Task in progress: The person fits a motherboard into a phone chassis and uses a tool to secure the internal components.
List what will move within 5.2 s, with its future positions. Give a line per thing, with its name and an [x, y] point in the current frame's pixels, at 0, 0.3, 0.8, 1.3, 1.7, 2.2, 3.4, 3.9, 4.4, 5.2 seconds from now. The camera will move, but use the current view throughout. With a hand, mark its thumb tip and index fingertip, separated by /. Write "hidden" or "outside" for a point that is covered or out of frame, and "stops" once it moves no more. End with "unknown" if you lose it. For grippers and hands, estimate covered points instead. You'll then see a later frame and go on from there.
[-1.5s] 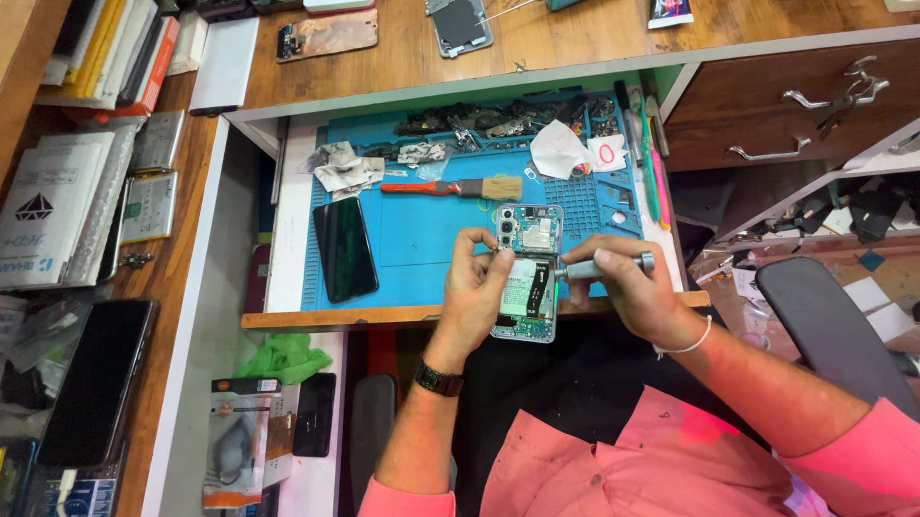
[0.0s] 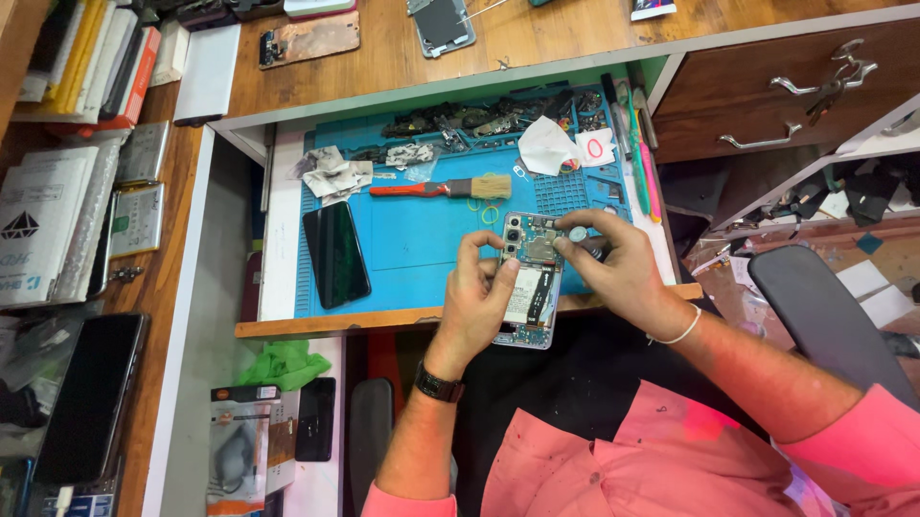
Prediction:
left hand: [515, 262]/[499, 244] [520, 264]/[504, 239] [512, 261]/[515, 238] [518, 268]/[518, 239] [522, 271]/[519, 239] [520, 271]/[518, 240] [520, 265]/[516, 251] [513, 264]/[517, 246] [530, 267]/[521, 251] [536, 269]/[526, 252]
right hand: [560, 244]/[560, 225] [559, 241]/[565, 209] [556, 244]/[553, 235] [554, 245]/[552, 236] [558, 245]/[554, 232] [559, 248]/[557, 233] [556, 252]/[555, 237] [554, 255]/[550, 240] [551, 256]/[549, 244] [548, 254]/[548, 250]

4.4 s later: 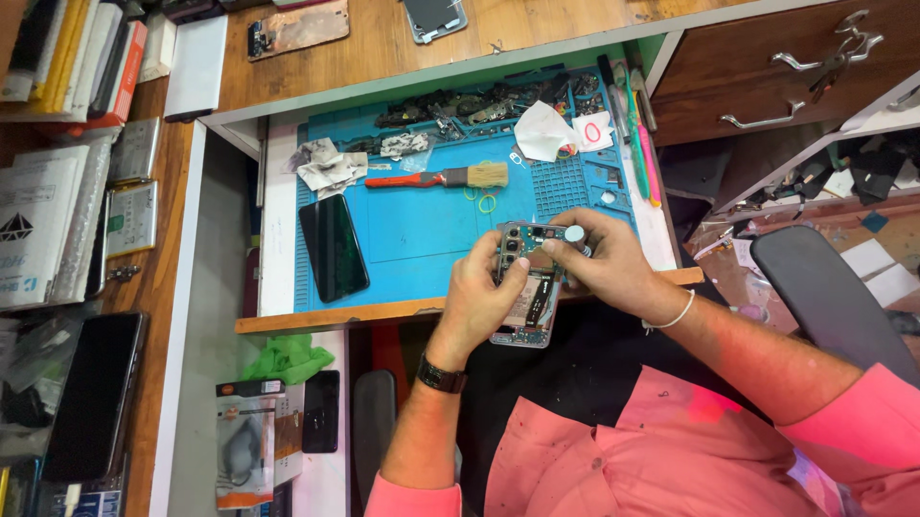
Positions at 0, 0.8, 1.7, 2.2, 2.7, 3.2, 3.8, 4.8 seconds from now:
opened smartphone chassis with motherboard: [528, 284] [527, 287] [513, 273] [513, 275] [512, 277] [510, 274] [509, 275] [512, 284]
left hand: [526, 259]/[516, 243] [531, 260]/[521, 243] [505, 242]/[495, 228] [528, 253]/[496, 220] [525, 257]/[492, 217] [522, 256]/[489, 215] [525, 255]/[487, 216] [513, 249]/[502, 230]
right hand: [547, 247]/[546, 234] [544, 245]/[544, 240] [539, 248]/[538, 252] [539, 254]/[535, 254] [540, 259]/[534, 255] [541, 256]/[527, 250] [539, 257]/[521, 244] [536, 264]/[548, 270]

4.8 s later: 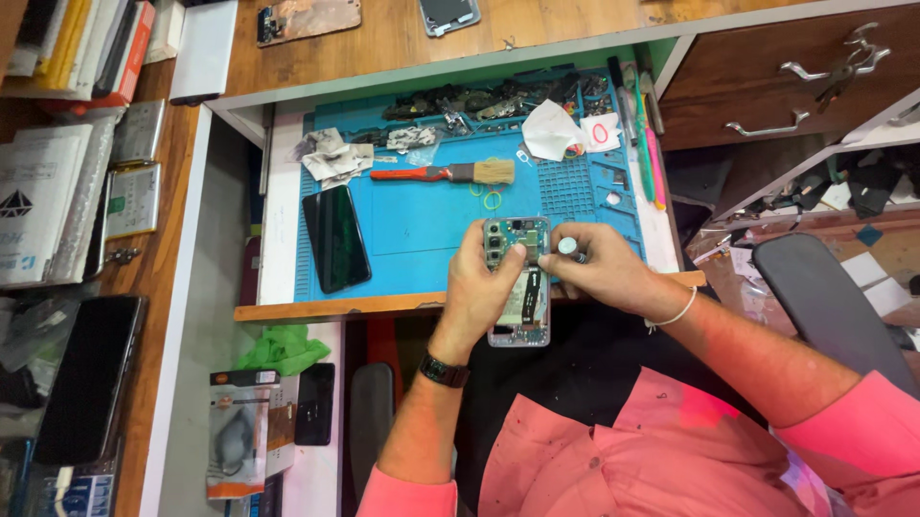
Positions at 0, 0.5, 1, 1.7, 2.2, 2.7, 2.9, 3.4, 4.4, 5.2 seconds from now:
opened smartphone chassis with motherboard: [517, 281] [519, 282] [519, 283] [530, 301] [445, 264] [462, 260] [483, 262] [504, 276] [511, 290] [510, 289]
silver precision screwdriver: [569, 251] [574, 241] [585, 206] [582, 201] [576, 203] [596, 192] [571, 216] [572, 211] [532, 182] [537, 187]
left hand: [520, 247]/[509, 228] [518, 247]/[510, 222] [520, 247]/[509, 224] [540, 278]/[535, 243] [416, 223]/[433, 219] [435, 228]/[449, 215] [462, 228]/[467, 213] [497, 237]/[499, 219] [515, 252]/[506, 233] [513, 249]/[506, 231]
right hand: [542, 262]/[553, 269] [544, 244]/[550, 255] [572, 220]/[567, 197] [572, 218]/[614, 157] [565, 218]/[601, 157] [591, 211]/[612, 134] [568, 246]/[572, 169] [569, 241]/[573, 165] [519, 203]/[559, 125] [523, 208]/[574, 141]

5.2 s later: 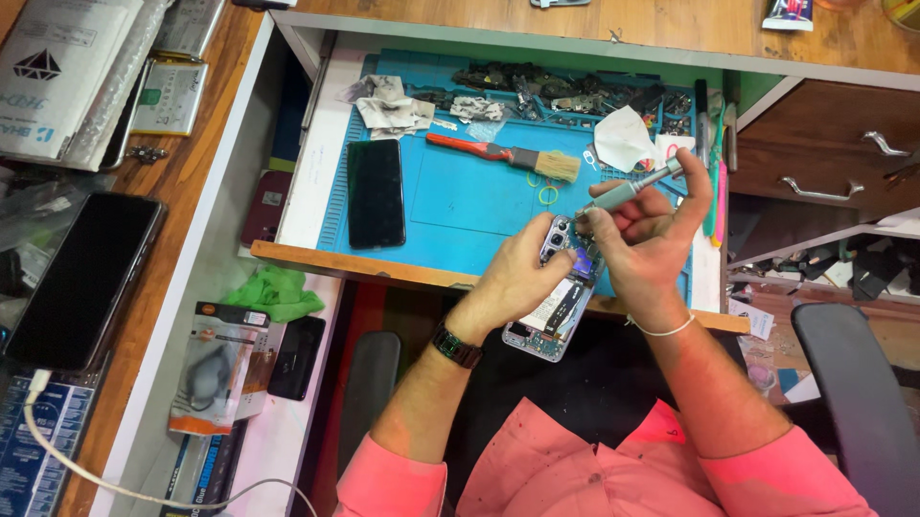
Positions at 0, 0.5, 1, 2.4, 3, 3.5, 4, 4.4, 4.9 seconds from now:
opened smartphone chassis with motherboard: [555, 292] [554, 291] [553, 293] [556, 293] [554, 294] [553, 294] [554, 290] [555, 285] [558, 246]
silver precision screwdriver: [620, 195] [613, 202] [580, 226] [586, 218] [583, 222] [584, 223] [666, 207] [645, 231] [633, 241]
left hand: [571, 251]/[565, 232] [570, 251]/[562, 233] [568, 248]/[559, 229] [570, 252]/[557, 236] [570, 253]/[557, 235] [567, 252]/[556, 234] [567, 251]/[561, 234] [557, 242]/[534, 227] [528, 222]/[532, 210]
right hand: [595, 213]/[676, 159] [585, 221]/[667, 168] [570, 237]/[616, 215] [591, 225]/[619, 196] [581, 229]/[616, 199] [588, 227]/[617, 203] [654, 204]/[701, 147] [617, 243]/[637, 207] [528, 300]/[585, 214]

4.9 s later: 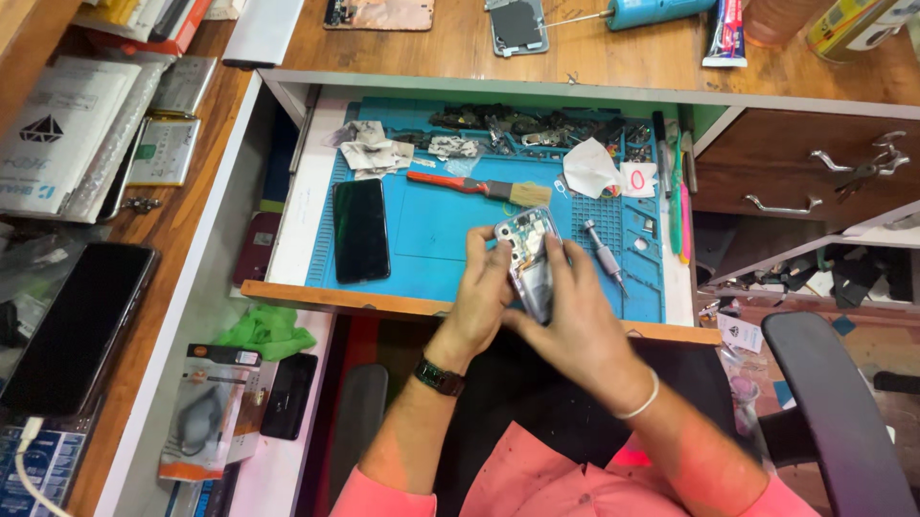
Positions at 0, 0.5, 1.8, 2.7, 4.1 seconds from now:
opened smartphone chassis with motherboard: [535, 266] [571, 287] stops
left hand: [505, 245]/[509, 234] [544, 254]/[532, 227] [535, 252]/[537, 224] [500, 248]/[534, 221] [556, 284]/[533, 223]
right hand: [509, 319]/[557, 235] [608, 294]/[543, 269] [608, 285]/[541, 275] [605, 285]/[538, 270] [615, 257]/[542, 262]

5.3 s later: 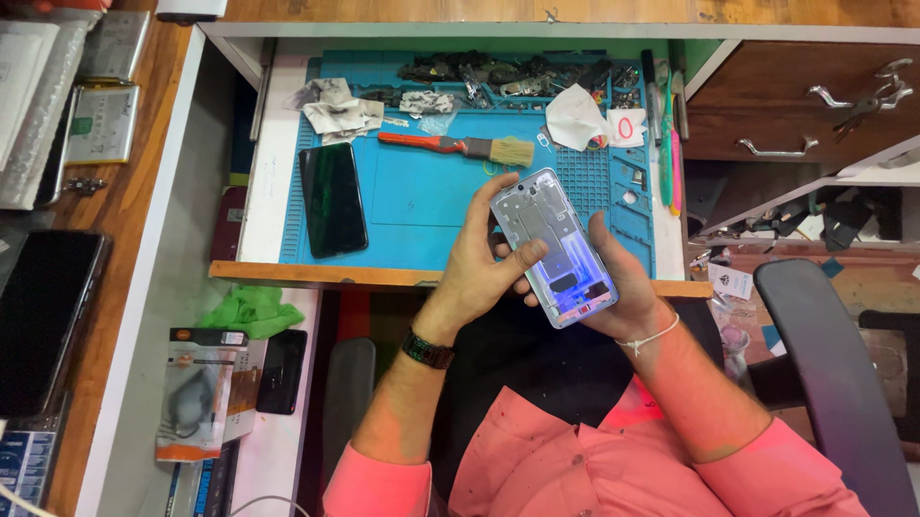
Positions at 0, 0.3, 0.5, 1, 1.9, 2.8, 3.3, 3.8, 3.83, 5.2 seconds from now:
opened smartphone chassis with motherboard: [553, 248] [555, 249] [558, 251] [547, 258] [544, 262] [544, 265] [538, 271] [534, 274] [534, 274] [583, 210]
left hand: [544, 249]/[512, 181] [542, 246]/[513, 178] [539, 246]/[515, 177] [532, 237]/[513, 182] [519, 231]/[510, 184] [514, 221]/[505, 202] [504, 225]/[493, 210] [503, 224]/[492, 217] [502, 224]/[491, 218] [523, 229]/[518, 232]
right hand: [605, 212]/[524, 224] [607, 210]/[524, 222] [601, 212]/[526, 223] [576, 233]/[521, 227] [588, 223]/[522, 235] [577, 227]/[510, 251] [563, 241]/[507, 268] [561, 244]/[503, 271] [561, 244]/[503, 270] [619, 191]/[556, 182]

